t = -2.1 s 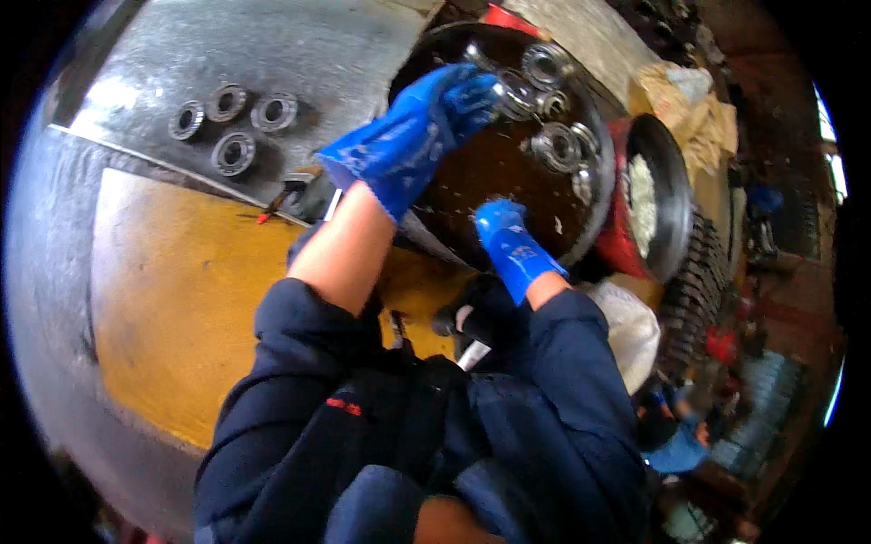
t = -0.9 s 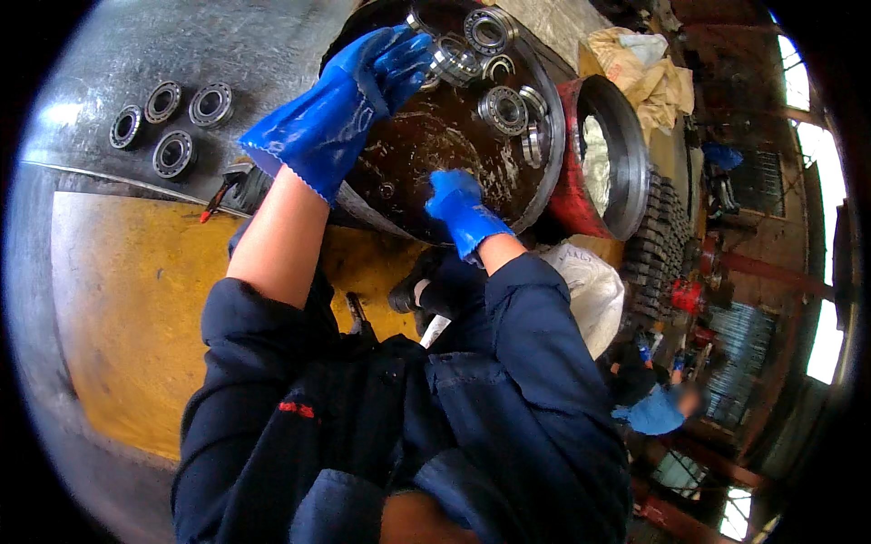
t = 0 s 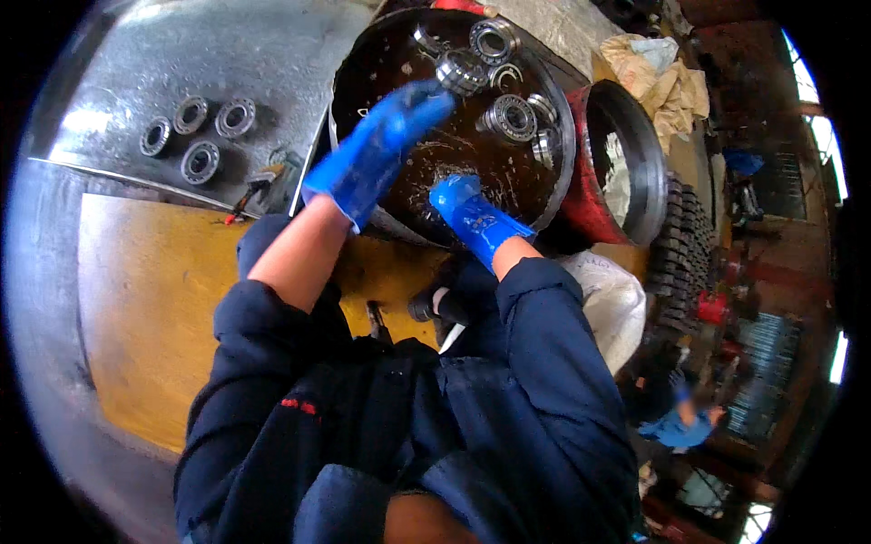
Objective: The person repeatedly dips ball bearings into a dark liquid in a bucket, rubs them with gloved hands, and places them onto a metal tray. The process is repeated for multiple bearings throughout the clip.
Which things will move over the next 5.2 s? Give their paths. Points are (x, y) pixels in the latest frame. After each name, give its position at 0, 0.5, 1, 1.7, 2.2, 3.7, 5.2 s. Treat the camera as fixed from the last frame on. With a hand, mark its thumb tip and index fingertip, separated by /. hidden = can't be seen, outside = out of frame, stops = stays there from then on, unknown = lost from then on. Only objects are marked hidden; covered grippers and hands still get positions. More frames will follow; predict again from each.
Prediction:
left hand: (439, 102)/(441, 92) (416, 172)/(401, 140) (412, 175)/(396, 144) (409, 175)/(395, 147) (414, 177)/(397, 150) (411, 177)/(404, 169) (410, 174)/(401, 169)
right hand: (441, 200)/(436, 188) (430, 175)/(431, 165) (426, 174)/(427, 170) (431, 174)/(432, 171) (429, 176)/(431, 173) stops

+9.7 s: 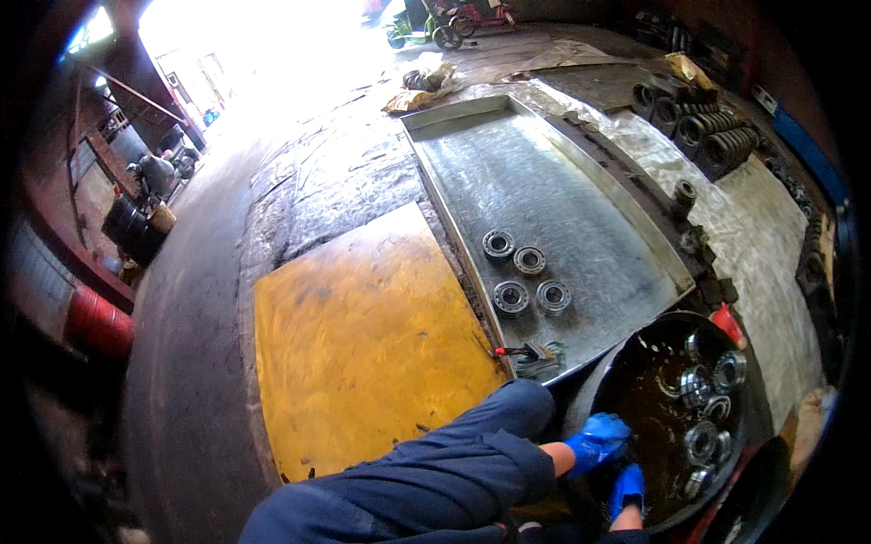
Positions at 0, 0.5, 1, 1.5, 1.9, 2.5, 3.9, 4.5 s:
right hand: (627, 461)/(620, 464) (625, 465)/(615, 468) (618, 459)/(611, 462) (619, 460)/(613, 462) (619, 462)/(614, 464) (622, 461)/(620, 461) (604, 462)/(609, 465) (602, 460)/(608, 461)

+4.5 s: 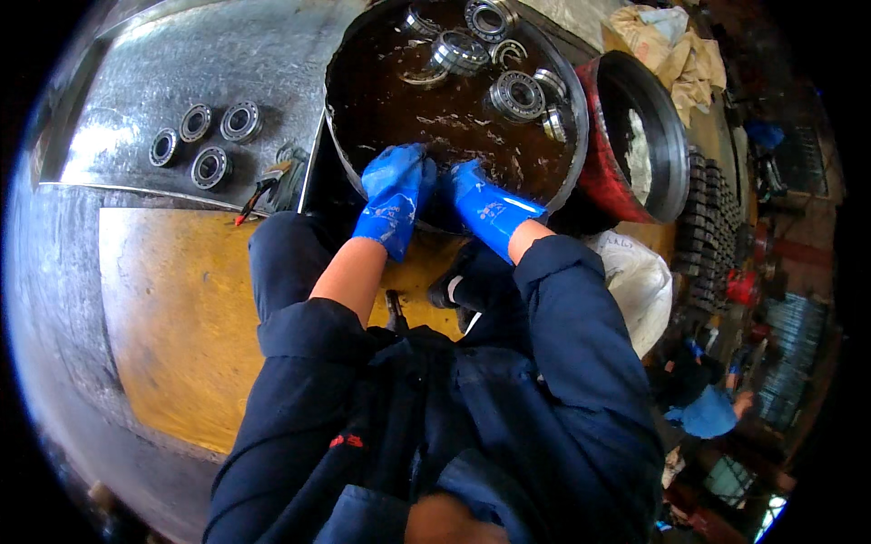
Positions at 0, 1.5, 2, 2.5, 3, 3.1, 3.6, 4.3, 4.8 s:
steel ball bearing: (444, 169) (455, 170) hidden hidden hidden hidden hidden hidden (473, 172)
left hand: (429, 162)/(420, 153) (449, 162)/(441, 152) (432, 161)/(422, 158) (444, 159)/(435, 150) (440, 159)/(431, 151) (426, 162)/(416, 154) (430, 164)/(421, 155) stops
right hand: (438, 185)/(446, 179) (460, 187)/(467, 183) (443, 184)/(449, 180) (450, 189)/(456, 184) (460, 186)/(466, 175) (453, 183)/(457, 171) (465, 185)/(464, 179) (447, 178)/(451, 170) (461, 186)/(467, 182)

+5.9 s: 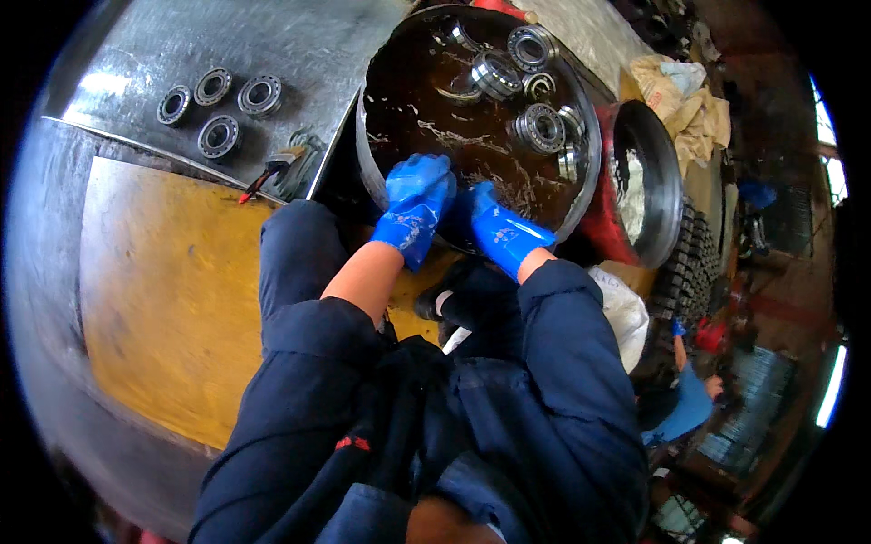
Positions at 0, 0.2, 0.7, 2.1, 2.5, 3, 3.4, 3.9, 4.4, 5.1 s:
steel ball bearing: (465, 188) (459, 205) (460, 204) hidden hidden hidden hidden hidden hidden hidden
right hand: (448, 210)/(455, 202) (459, 196)/(463, 189) (462, 188)/(469, 183) (455, 196)/(461, 195) (454, 211)/(457, 200) (458, 211)/(462, 198) (443, 201)/(455, 197) (454, 204)/(459, 194) (439, 209)/(447, 199) (453, 195)/(457, 192)

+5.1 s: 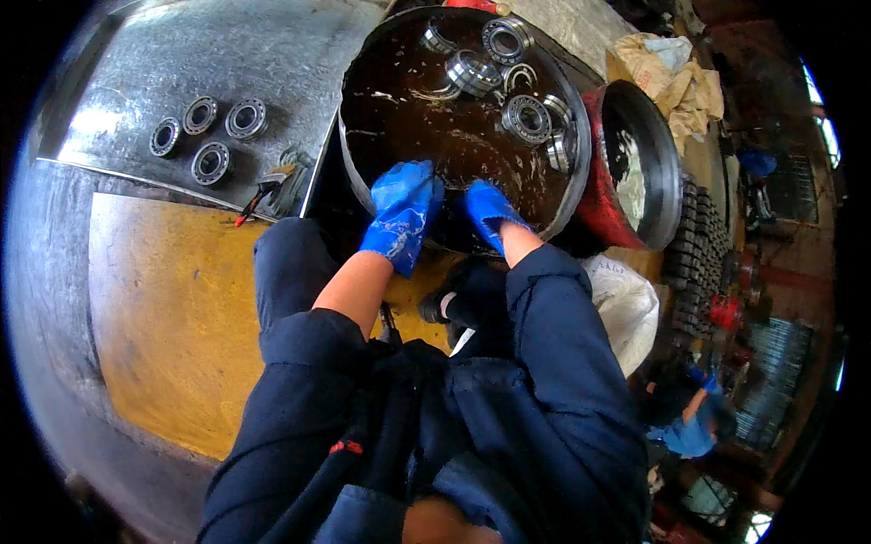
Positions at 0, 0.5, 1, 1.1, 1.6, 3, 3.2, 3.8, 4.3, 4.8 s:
steel ball bearing: hidden hidden hidden (475, 187) hidden hidden hidden hidden hidden (464, 203)
right hand: (468, 199)/(471, 196) (467, 210)/(471, 203) (468, 202)/(471, 199) (456, 206)/(462, 201) (464, 198)/(470, 193) (446, 201)/(456, 196) (448, 198)/(462, 199) (463, 195)/(469, 194) (460, 200)/(468, 197) (469, 191)/(466, 183)

